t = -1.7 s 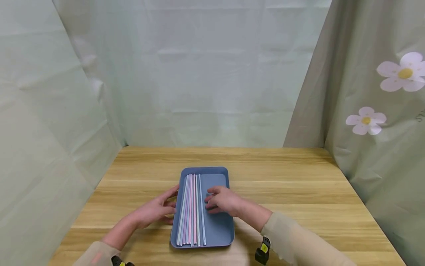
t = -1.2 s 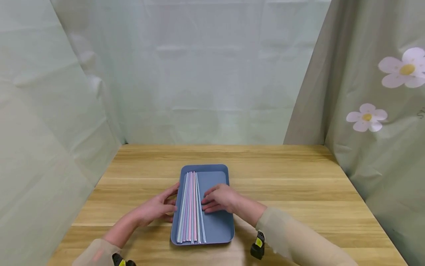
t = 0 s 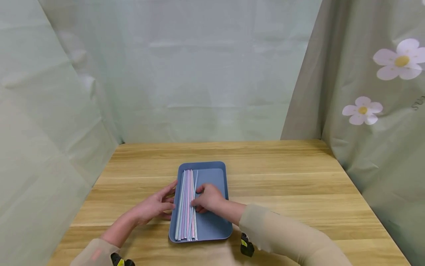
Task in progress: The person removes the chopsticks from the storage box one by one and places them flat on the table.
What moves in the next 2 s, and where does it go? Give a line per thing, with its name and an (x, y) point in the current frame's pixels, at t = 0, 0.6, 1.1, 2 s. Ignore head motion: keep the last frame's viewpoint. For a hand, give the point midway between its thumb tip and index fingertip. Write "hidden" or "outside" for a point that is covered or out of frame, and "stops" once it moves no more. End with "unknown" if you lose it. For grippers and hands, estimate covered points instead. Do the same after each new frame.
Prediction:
light blue chopstick: (195, 204) (195, 204) (195, 203) (210, 189)
right hand: (186, 200) (185, 197) (185, 196) (201, 181)

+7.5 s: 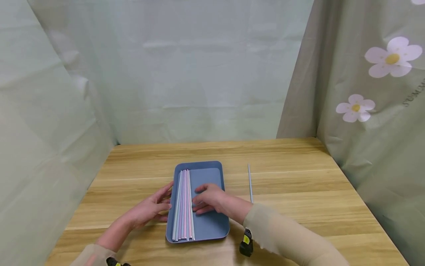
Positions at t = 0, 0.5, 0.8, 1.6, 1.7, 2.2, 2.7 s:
pink chopstick: (189, 205) (189, 205) (187, 204) (193, 201) (193, 200) (199, 192) (213, 183)
right hand: (186, 198) (182, 198) (180, 198) (183, 195) (183, 194) (190, 185) (205, 176)

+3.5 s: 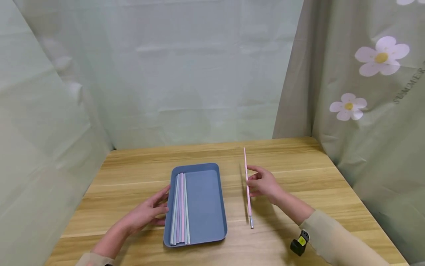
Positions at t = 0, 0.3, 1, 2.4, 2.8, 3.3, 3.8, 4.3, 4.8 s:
pink chopstick: (247, 181) (257, 187) (258, 193) stops
right hand: (240, 175) (249, 180) (250, 187) (252, 178) (239, 172) (217, 172) (194, 185) (184, 197) (182, 199)

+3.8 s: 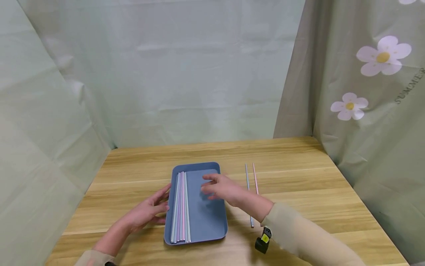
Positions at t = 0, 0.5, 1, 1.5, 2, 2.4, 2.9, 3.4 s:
pale green chopstick: (187, 206) (187, 206) (187, 206) (187, 205) (187, 205) (188, 203) (199, 192) (234, 181)
right hand: (194, 184) (185, 196) (182, 198) (179, 197) (178, 197) (179, 195) (191, 185) (226, 172)

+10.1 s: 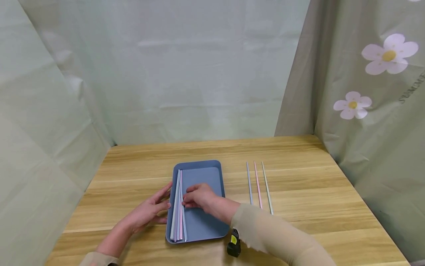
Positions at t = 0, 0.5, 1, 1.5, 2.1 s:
light blue chopstick: (183, 205) (182, 205) (184, 200) (192, 194) (203, 186)
right hand: (176, 195) (172, 197) (176, 194) (184, 186) (195, 178)

